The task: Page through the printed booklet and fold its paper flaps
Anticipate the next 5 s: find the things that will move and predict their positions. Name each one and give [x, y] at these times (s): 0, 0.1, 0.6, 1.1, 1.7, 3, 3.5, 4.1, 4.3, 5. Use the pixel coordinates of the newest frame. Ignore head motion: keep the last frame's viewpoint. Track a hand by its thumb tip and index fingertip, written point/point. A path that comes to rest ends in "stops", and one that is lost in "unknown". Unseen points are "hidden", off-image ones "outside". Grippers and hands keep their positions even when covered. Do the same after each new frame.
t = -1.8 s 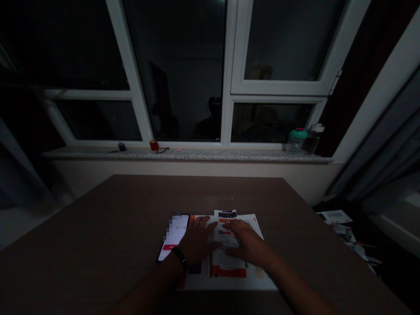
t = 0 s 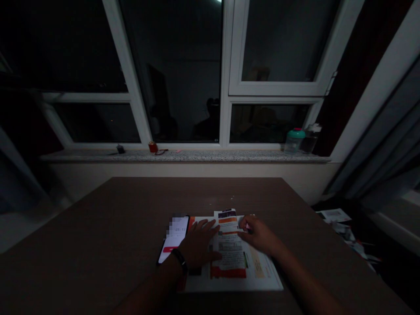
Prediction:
folded printed paper sheet: [228, 245] [228, 245] [228, 244] [228, 245] [228, 244] [228, 244] [228, 244] [228, 244] [228, 244] [220, 238]
small pink paper cutter: [248, 227] [248, 227] [248, 226] [242, 225] [243, 230] [242, 229] [241, 233] [240, 237] [240, 242] [240, 228]
left hand: [220, 259]/[220, 228] [220, 259]/[221, 228] [220, 260]/[220, 228] [219, 259]/[220, 228] [219, 260]/[220, 228] [219, 259]/[222, 224] [218, 258]/[233, 249] [219, 257]/[235, 250] [218, 257]/[234, 251] [217, 254]/[227, 246]
right hand: [241, 233]/[243, 231] [242, 234]/[243, 231] [243, 236]/[243, 230] [243, 230]/[238, 221] [243, 237]/[242, 230] [242, 239]/[241, 231] [244, 244]/[246, 240] [244, 247]/[248, 243] [243, 252]/[247, 247] [239, 232]/[242, 232]

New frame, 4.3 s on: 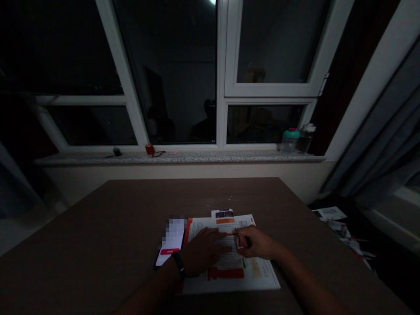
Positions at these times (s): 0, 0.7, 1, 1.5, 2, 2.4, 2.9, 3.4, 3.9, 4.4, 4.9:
folded printed paper sheet: [226, 245] [218, 239] [217, 239] [217, 239] [217, 239] [217, 239] [215, 239] [218, 247] [214, 251] stops
small pink paper cutter: [238, 242] [238, 229] [234, 231] [230, 238] [231, 243] [231, 238] [231, 251] [234, 234] [228, 236] [230, 238] [233, 226]
left hand: [217, 259]/[233, 251] [215, 256]/[225, 247] [211, 256]/[227, 243] [216, 258]/[228, 243] [220, 267]/[228, 244] [220, 267]/[228, 244] [220, 268]/[228, 242] [221, 268]/[228, 256] [220, 267]/[225, 260] [219, 267]/[226, 259] [221, 265]/[230, 251]
right hand: [241, 253]/[245, 247] [237, 233]/[240, 233] [234, 237]/[237, 238] [234, 248]/[236, 247] [235, 255]/[239, 252] [235, 248]/[237, 247] [237, 266]/[240, 260] [235, 239]/[239, 240] [233, 242]/[235, 245] [236, 246]/[237, 247] [233, 229]/[236, 232]

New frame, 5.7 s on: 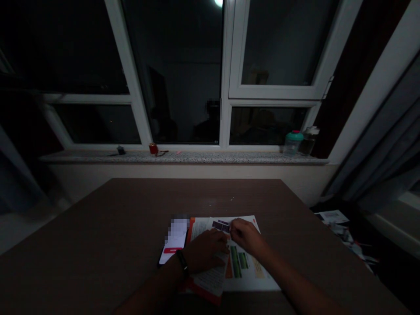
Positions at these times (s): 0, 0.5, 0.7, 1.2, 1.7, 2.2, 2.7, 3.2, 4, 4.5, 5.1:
small pink paper cutter: [231, 228] [231, 236] [231, 229] [234, 228] [234, 226] [234, 228] [232, 234] [232, 228] [237, 223] [233, 236] [231, 238]
left hand: [223, 268]/[229, 256] [222, 268]/[233, 249] [222, 267]/[232, 250] [224, 268]/[233, 249] [224, 266]/[231, 252] [224, 266]/[232, 252] [223, 269]/[232, 246] [223, 269]/[229, 250] [223, 267]/[232, 248] [223, 268]/[232, 244] [223, 269]/[233, 244]
right hand: [235, 232]/[235, 237] [237, 240]/[236, 243] [236, 233]/[235, 237] [238, 233]/[239, 236] [237, 230]/[237, 234] [237, 231]/[238, 236] [236, 238]/[235, 239] [234, 229]/[234, 234] [238, 226]/[238, 228] [234, 242]/[237, 243] [235, 242]/[236, 246]

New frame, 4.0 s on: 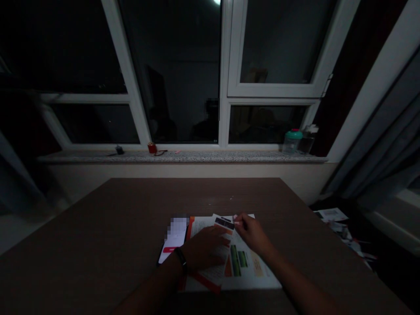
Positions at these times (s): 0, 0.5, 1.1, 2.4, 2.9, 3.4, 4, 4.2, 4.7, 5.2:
folded printed paper sheet: [214, 251] [215, 249] [215, 250] [212, 256] [215, 248] [215, 246] [216, 243] [216, 243] [213, 237] [216, 241]
small pink paper cutter: [236, 221] [232, 234] [230, 237] [235, 225] [230, 231] [229, 232] [228, 235] [230, 246] [228, 245] [236, 230]
left hand: [222, 265]/[231, 246] [222, 266]/[232, 243] [222, 267]/[232, 243] [222, 267]/[229, 251] [221, 264]/[230, 235] [224, 273]/[229, 233] [223, 264]/[227, 233] [220, 256]/[226, 234] stops
right hand: [237, 224]/[237, 226] [233, 241]/[236, 242] [234, 241]/[235, 245] [238, 227]/[237, 230] [235, 237]/[234, 239] [234, 239]/[234, 243] [234, 243]/[234, 246] [234, 256]/[237, 257] [233, 255]/[235, 257] [239, 237]/[239, 237]

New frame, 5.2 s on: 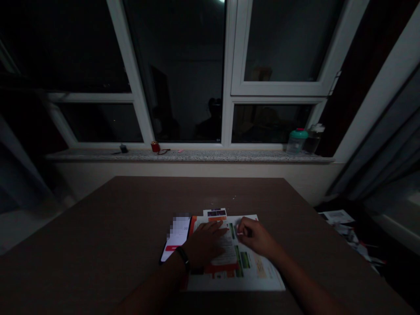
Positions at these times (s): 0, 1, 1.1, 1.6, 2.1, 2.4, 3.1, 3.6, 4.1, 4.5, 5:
folded printed paper sheet: [219, 241] [229, 248] [229, 248] [223, 247] [232, 246] [227, 245] [228, 242] [228, 242] [233, 243] [231, 250] [228, 250]
small pink paper cutter: [239, 230] [238, 230] [238, 230] [236, 231] [256, 211] [257, 216] [251, 216] [246, 216] [240, 219] [229, 232] [239, 227]
left hand: [222, 253]/[229, 231] [213, 224]/[219, 223] [212, 223]/[219, 221] [225, 230]/[224, 210] [233, 262]/[241, 236] [229, 257]/[236, 243] [217, 248]/[233, 246] [224, 256]/[234, 243] [231, 259]/[238, 246] [221, 227]/[226, 228] [221, 233]/[227, 228]
right hand: [242, 237]/[242, 237] [241, 237]/[240, 236] [241, 236]/[240, 236] [237, 234]/[238, 234] [256, 213]/[256, 216] [255, 215]/[255, 216] [249, 217]/[250, 217] [255, 218]/[249, 211] [253, 220]/[242, 213] [240, 235]/[231, 227] [241, 232]/[236, 227]

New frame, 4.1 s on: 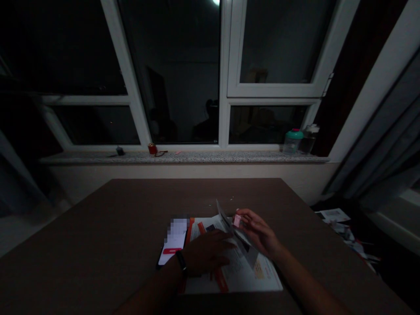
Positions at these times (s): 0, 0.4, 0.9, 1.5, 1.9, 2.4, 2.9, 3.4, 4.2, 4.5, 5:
folded printed paper sheet: [231, 245] [229, 252] [226, 252] [225, 247] [228, 250] [225, 250] [223, 258] [227, 243] [227, 241] [227, 241] [227, 231]
small pink paper cutter: [237, 220] [227, 234] [237, 229] hidden hidden hidden hidden hidden hidden hidden hidden
left hand: [229, 262]/[236, 248] [218, 229]/[224, 230] [219, 235]/[225, 230] [215, 234]/[219, 227] [215, 241]/[220, 228] [219, 253]/[222, 232] [216, 238]/[217, 236] [217, 226]/[217, 229] [218, 224]/[217, 231] [217, 224]/[218, 231] [219, 227]/[219, 234]
right hand: [250, 221]/[240, 214] [237, 236]/[228, 228] [239, 233]/[234, 229] [242, 228]/[242, 235] [238, 236]/[237, 233] [236, 238]/[237, 238] [236, 237]/[236, 238] [239, 228]/[240, 233] stops

